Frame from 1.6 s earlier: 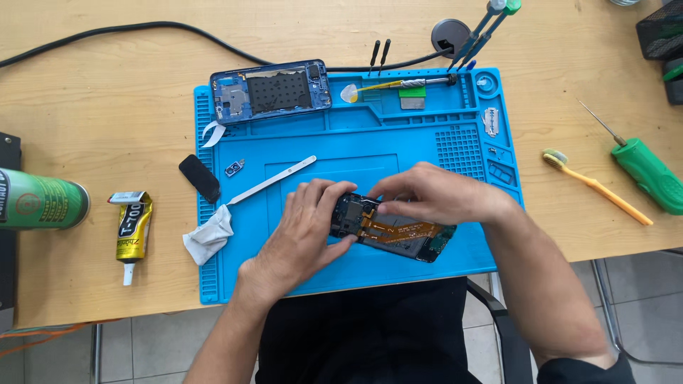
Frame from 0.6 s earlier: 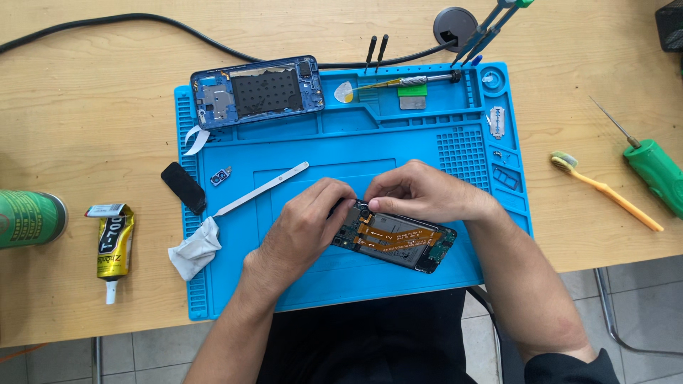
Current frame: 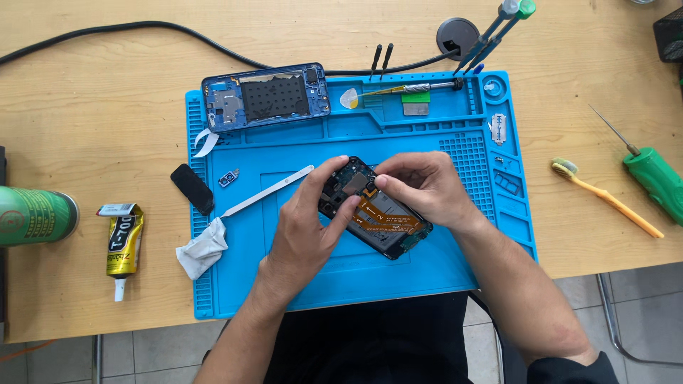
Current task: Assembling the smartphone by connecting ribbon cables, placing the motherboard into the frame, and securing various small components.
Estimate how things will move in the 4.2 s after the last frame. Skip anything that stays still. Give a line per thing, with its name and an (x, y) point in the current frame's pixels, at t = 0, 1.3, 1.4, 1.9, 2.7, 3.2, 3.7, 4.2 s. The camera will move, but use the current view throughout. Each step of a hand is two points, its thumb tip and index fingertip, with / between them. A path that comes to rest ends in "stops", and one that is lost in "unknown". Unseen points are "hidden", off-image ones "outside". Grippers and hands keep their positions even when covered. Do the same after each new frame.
opened smartphone with orange ribbon cables: (375, 209) (376, 211) (376, 212) (372, 219) (370, 243) (369, 243) (369, 238) (368, 232)
left hand: (355, 199)/(346, 160) (352, 200)/(370, 185) (352, 199)/(371, 187) (363, 211)/(362, 173) (368, 244)/(359, 229) (369, 246)/(358, 227) (365, 240)/(357, 219) (367, 235)/(366, 222)
right hand: (378, 178)/(370, 175) (375, 179)/(369, 176) (378, 180)/(369, 177) (381, 198)/(371, 194) (370, 241)/(374, 232) (368, 243)/(375, 232) (364, 237)/(370, 226) (367, 225)/(368, 223)

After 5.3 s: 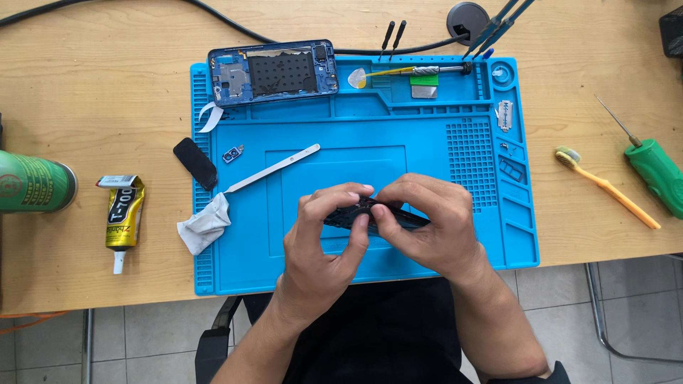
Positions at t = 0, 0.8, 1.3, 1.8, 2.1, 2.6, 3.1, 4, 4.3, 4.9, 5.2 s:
opened smartphone with orange ribbon cables: (372, 214) (366, 217) (365, 218) (363, 221) (363, 221) (372, 215) (369, 216) (363, 218) (364, 218) (368, 221) (357, 212)
left hand: (366, 215)/(359, 198) (362, 215)/(357, 197) (356, 214)/(355, 198) (359, 217)/(354, 202) (358, 217)/(353, 202) (362, 218)/(363, 216) (359, 215)/(367, 215) (355, 212)/(345, 197) (356, 212)/(350, 203) (363, 215)/(358, 206) (332, 195)/(328, 173)
right hand: (371, 203)/(369, 204) (367, 209)/(372, 204) (365, 207)/(368, 210) (364, 209)/(365, 213) (361, 209)/(363, 212) (367, 204)/(369, 209) (367, 204)/(364, 208) (364, 206)/(366, 208) (363, 205)/(366, 210) (365, 209)/(369, 213) (364, 201)/(352, 185)

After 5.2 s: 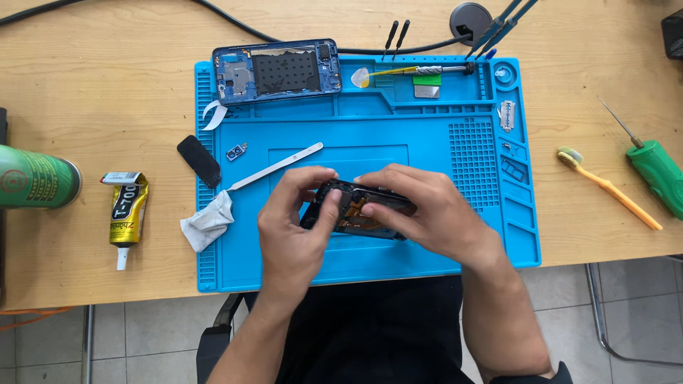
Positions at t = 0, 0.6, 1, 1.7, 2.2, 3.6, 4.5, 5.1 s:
opened smartphone with orange ribbon cables: (361, 210) (367, 216) (368, 217) (371, 215) (370, 219) (381, 228) stops
metal tweezers: (276, 166) (276, 166) (276, 166) (276, 166) (259, 165) (391, 263) stops
left hand: (336, 193)/(332, 171) (329, 202)/(329, 182) (330, 211)/(331, 192) (324, 206)/(326, 188) (340, 257)/(327, 199) (356, 264)/(333, 222) stops
right hand: (367, 199)/(355, 183) (356, 199)/(349, 188) (357, 200)/(352, 191) (352, 173)/(335, 163) (270, 166)/(266, 156) (368, 254)/(363, 239) stops

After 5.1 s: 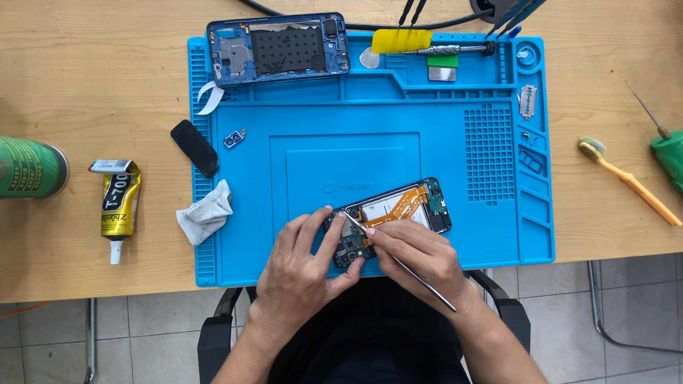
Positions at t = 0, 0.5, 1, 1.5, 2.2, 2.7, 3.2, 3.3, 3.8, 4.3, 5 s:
metal tweezers: (400, 261) (402, 260) (401, 260) (399, 259) (396, 261) (429, 264) (518, 238) (479, 243) (497, 236) (533, 224) (513, 212)
small dual camera module: (235, 138) (235, 138) (235, 138) (235, 138) (235, 138) (235, 138) (235, 138) (235, 138) (235, 138) (239, 141) (277, 166)
left hand: (362, 258)/(341, 216) (361, 257)/(342, 214) (363, 258)/(338, 216) (362, 257)/(337, 215) (362, 257)/(337, 215) (363, 258)/(337, 216) (356, 252)/(346, 196) (355, 244)/(350, 188) (304, 201)/(305, 173) (237, 143)/(232, 141) (181, 252)/(169, 238)
right hand: (374, 249)/(369, 233) (376, 249)/(372, 231) (377, 250)/(372, 234) (375, 252)/(370, 236) (374, 249)/(368, 235) (401, 249)/(395, 232) (496, 227)/(476, 211) (450, 235)/(446, 223) (470, 224)/(447, 215) (501, 205)/(484, 191) (481, 202)/(493, 166)

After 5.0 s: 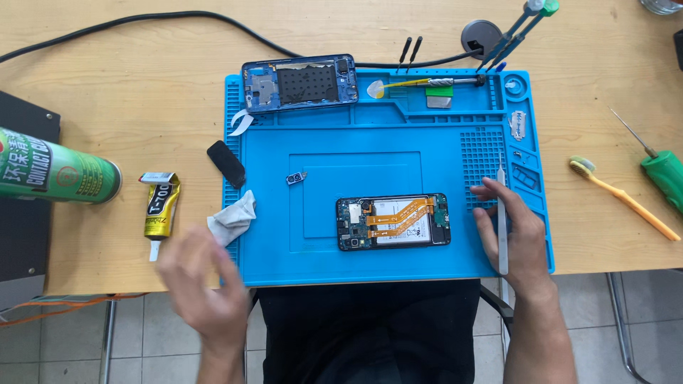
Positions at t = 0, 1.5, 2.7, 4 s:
metal tweezers: (502, 217) (472, 196) stops
small dual camera module: (296, 178) (296, 178) (378, 241) (393, 181)
left hand: (214, 247)/(206, 234) (281, 170)/(282, 165) (286, 274)/(284, 269) (262, 268)/(256, 268)
right hand: (476, 212)/(484, 179) (380, 316)/(377, 304) (385, 233)/(377, 229) (444, 175)/(433, 149)

